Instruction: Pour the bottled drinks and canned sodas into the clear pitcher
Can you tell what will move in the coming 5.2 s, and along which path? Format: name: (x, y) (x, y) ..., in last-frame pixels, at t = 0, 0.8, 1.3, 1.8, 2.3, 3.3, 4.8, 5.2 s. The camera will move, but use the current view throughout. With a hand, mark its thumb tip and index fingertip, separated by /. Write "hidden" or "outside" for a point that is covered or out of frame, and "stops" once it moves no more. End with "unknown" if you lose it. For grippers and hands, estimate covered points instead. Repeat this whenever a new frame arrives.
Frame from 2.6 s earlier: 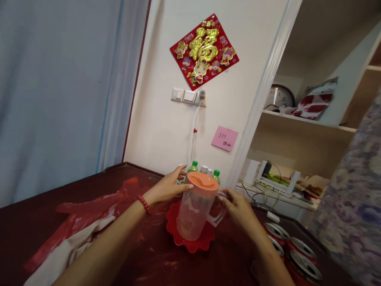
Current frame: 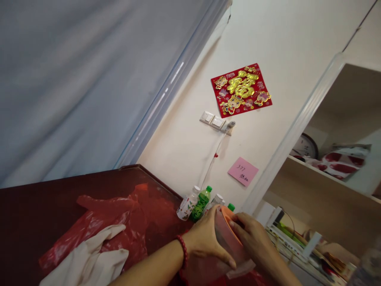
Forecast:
clear plastic pitcher: (223, 250) (225, 251) (225, 250) (225, 252) (226, 253) (228, 253) (226, 251) (226, 257)
orange pitcher lid: (232, 222) (234, 231) (234, 232) (238, 237) (241, 239) (237, 237) (232, 233) (231, 229)
left hand: (237, 273)/(224, 207) (234, 275)/(231, 218) (237, 278)/(233, 221) (235, 280)/(230, 218) (237, 284)/(230, 217) (242, 282)/(230, 216) (244, 272)/(233, 214) (239, 281)/(221, 204)
right hand: (231, 220)/(231, 228) (234, 223)/(234, 233) (235, 223)/(236, 233) (236, 228)/(236, 236) (239, 233)/(237, 235) (240, 231)/(239, 237) (234, 223)/(235, 231) (235, 217)/(236, 226)

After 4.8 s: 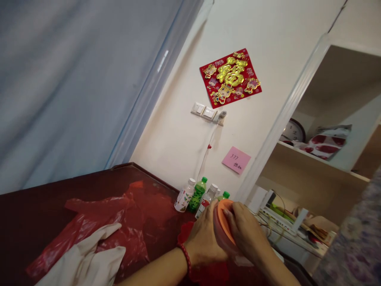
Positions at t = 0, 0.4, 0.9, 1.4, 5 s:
clear plastic pitcher: (220, 237) (221, 242) (232, 215) (218, 209) (213, 228)
orange pitcher lid: (226, 219) (225, 215) (304, 223) (282, 229) hidden
left hand: (238, 254)/(226, 202) (234, 262)/(215, 193) (209, 206)/(209, 190) (196, 191)/(197, 189) (209, 239)/(209, 208)
right hand: (228, 209)/(228, 217) (229, 204)/(229, 212) (276, 204)/(268, 207) (260, 212)/(251, 210) unknown

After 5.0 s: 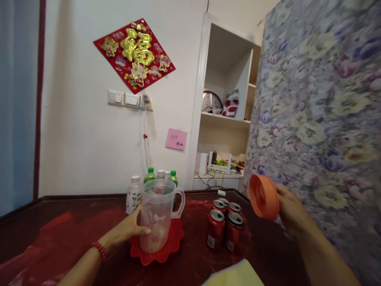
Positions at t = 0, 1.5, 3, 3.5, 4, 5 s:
red soda can: (234, 232) (236, 231) (146, 173) (150, 174) (150, 179) (153, 180)
left hand: (150, 229)/(155, 199) (135, 186)/(133, 181) (146, 187)/(144, 166) (140, 182)/(150, 170) (140, 178)/(153, 173) (151, 175)/(159, 175)

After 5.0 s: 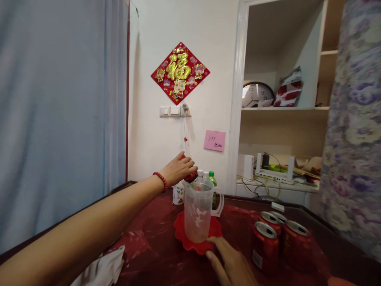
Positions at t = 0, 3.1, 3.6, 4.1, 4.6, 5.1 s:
red soda can: (189, 174) (138, 200) stops
white-labelled drink bottle: (178, 193) (178, 193) (177, 190) (175, 202) (182, 220) (180, 222)
white bottle cap: (177, 173) (177, 173) (177, 174) (181, 187) (190, 209) (187, 211)
left hand: (189, 170)/(196, 171) (172, 185)/(163, 170) (181, 182)/(179, 180) (178, 215)/(177, 192) (181, 233)/(187, 213) (177, 236)/(183, 214)

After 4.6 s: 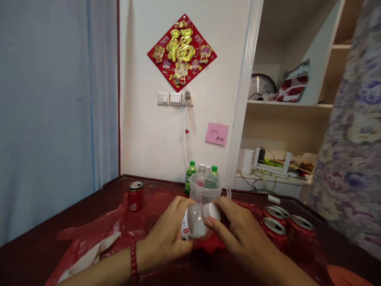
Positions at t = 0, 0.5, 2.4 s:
white-labelled drink bottle: (193, 222) (191, 223) (179, 148)
white bottle cap: (211, 213) (209, 215) (205, 268)
left hand: (193, 236)/(199, 213) (188, 240)/(195, 215) (180, 152)/(192, 150)
right hand: (211, 217)/(214, 223) (210, 221)/(209, 218) (202, 283)/(197, 260)

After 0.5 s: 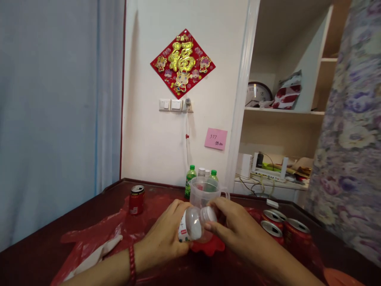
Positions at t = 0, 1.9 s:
white-labelled drink bottle: (192, 225) (181, 152)
white bottle cap: (208, 216) (205, 269)
left hand: (189, 241)/(195, 217) (181, 156)/(192, 154)
right hand: (210, 221)/(209, 218) (202, 284)/(197, 262)

